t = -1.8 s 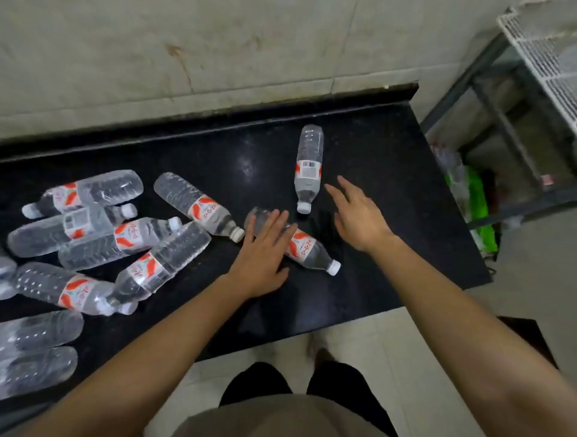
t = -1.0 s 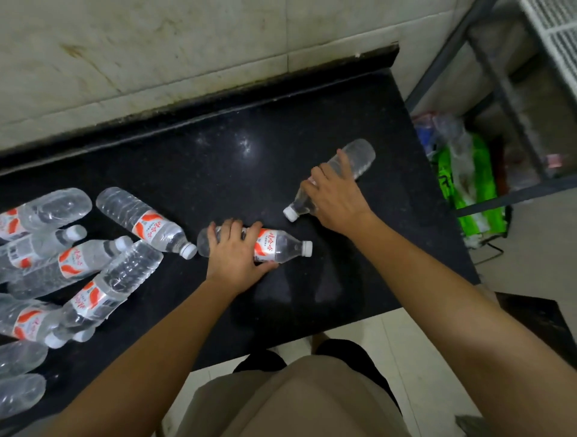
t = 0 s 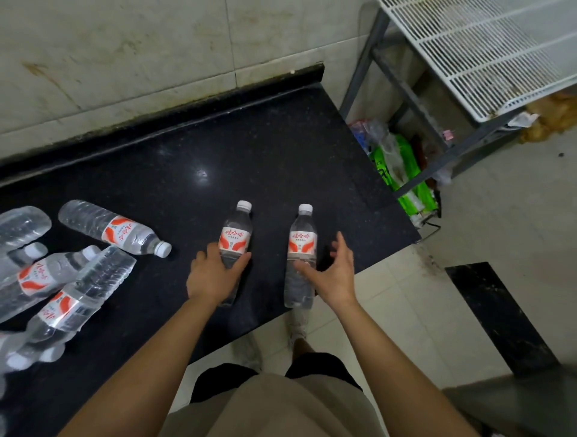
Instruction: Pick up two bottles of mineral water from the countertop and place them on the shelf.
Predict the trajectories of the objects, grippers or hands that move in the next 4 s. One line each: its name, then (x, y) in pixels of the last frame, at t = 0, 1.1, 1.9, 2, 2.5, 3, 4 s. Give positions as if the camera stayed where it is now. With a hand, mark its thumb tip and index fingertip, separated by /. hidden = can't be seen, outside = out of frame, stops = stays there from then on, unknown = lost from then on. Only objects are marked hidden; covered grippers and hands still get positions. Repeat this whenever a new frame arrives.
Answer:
clear water bottle with white cap: (232, 252) (306, 153) (289, 211) (283, 214) (299, 136) outside outside
clear water bottle with white cap: (301, 256) (349, 227) (326, 219) (322, 220) (377, 162) outside outside
left hand: (248, 255)/(218, 248) (320, 138)/(315, 154) (299, 196)/(276, 211) (295, 200)/(265, 212) (295, 109)/(282, 132) outside outside
right hand: (296, 264)/(339, 234) (392, 193)/(359, 199) (332, 260)/(344, 220) (333, 255)/(337, 225) (375, 143)/(376, 130) outside outside

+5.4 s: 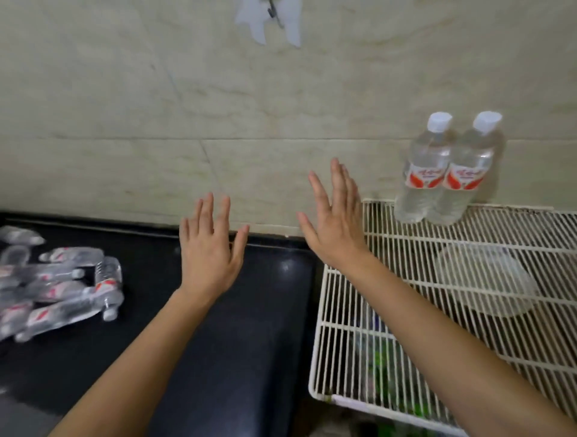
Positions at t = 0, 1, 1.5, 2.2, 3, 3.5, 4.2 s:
clear water bottle with white cap: (61, 314) (61, 314) (52, 319) (57, 301) (17, 312) outside (296, 436)
clear water bottle with white cap: (108, 286) (108, 286) (108, 287) (87, 285) (63, 331) outside outside
left hand: (242, 229)/(222, 201) outside (38, 307)/(50, 323) (53, 305)/(50, 290) (5, 317)/(19, 291) outside (301, 418)/(326, 355)
right hand: (302, 214)/(317, 174) (63, 308)/(74, 276) (82, 317)/(125, 288) (74, 276)/(89, 269) (38, 331)/(63, 312) outside/(119, 423) outside

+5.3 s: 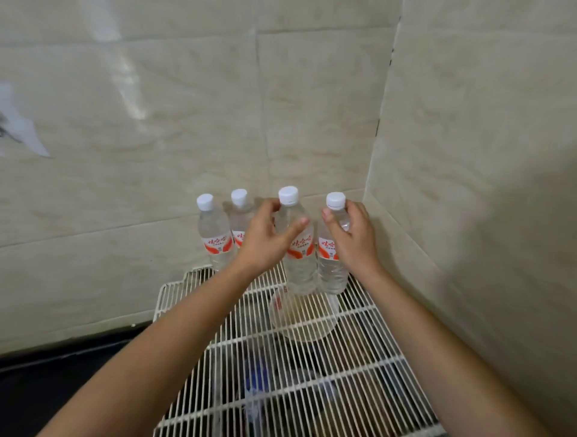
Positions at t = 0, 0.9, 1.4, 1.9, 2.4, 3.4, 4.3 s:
clear water bottle with white cap: (297, 241) (277, 229) (277, 230) (275, 235) stops
clear water bottle with white cap: (334, 243) (305, 225) (305, 225) (318, 215) stops
left hand: (306, 217)/(287, 202) (285, 211)/(267, 200) (283, 205)/(263, 198) (102, 229)/(64, 191) outside outside outside
right hand: (324, 210)/(329, 206) (296, 196)/(302, 188) (293, 199)/(305, 185) (224, 187)/(246, 145) outside outside outside

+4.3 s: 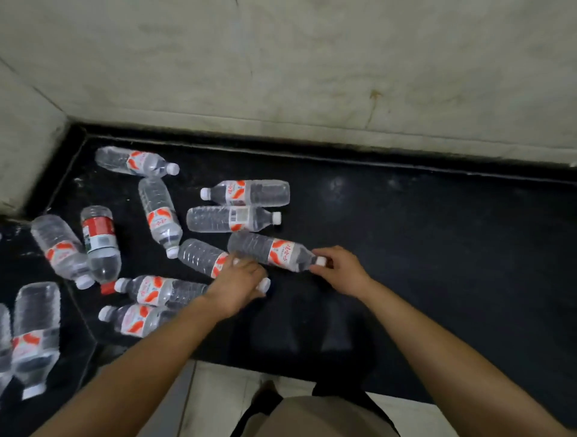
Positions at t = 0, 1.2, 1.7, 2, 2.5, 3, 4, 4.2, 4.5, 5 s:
clear water bottle with white cap: (221, 265) (299, 257) outside hidden hidden outside outside outside outside outside
clear water bottle with white cap: (275, 251) (366, 311) hidden hidden hidden outside outside outside outside outside
left hand: (266, 290)/(265, 275) (309, 208)/(315, 205) unknown
right hand: (312, 268)/(310, 256) (426, 257)/(408, 260) unknown

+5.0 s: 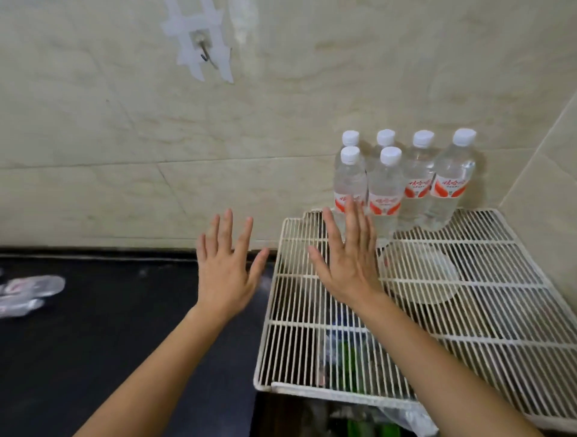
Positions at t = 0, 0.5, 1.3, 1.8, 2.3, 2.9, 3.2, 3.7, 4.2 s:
left hand: (264, 252)/(247, 221) outside outside outside outside outside outside outside outside
right hand: (311, 244)/(332, 204) (85, 314)/(87, 267) outside outside outside outside outside outside outside

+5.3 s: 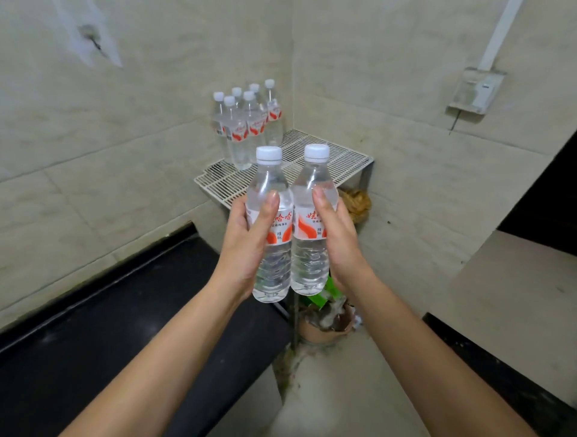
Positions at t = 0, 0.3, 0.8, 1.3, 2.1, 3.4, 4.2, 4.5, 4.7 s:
clear water bottle with white cap: (270, 225) (289, 168) (288, 114) (306, 115) (282, 105) (296, 105) hidden hidden hidden
clear water bottle with white cap: (312, 221) (318, 163) (308, 109) (316, 112) (290, 106) hidden hidden hidden hidden
left hand: (276, 194)/(269, 191) (296, 145)/(288, 147) (297, 98)/(280, 92) (301, 102)/(296, 101) (277, 92)/(262, 94) (154, 185)/(96, 171) unknown
right hand: (311, 192)/(307, 185) (316, 142)/(313, 142) (305, 90)/(300, 96) (307, 96)/(301, 98) (279, 86)/(273, 80) (195, 150)/(177, 113) outside outside outside

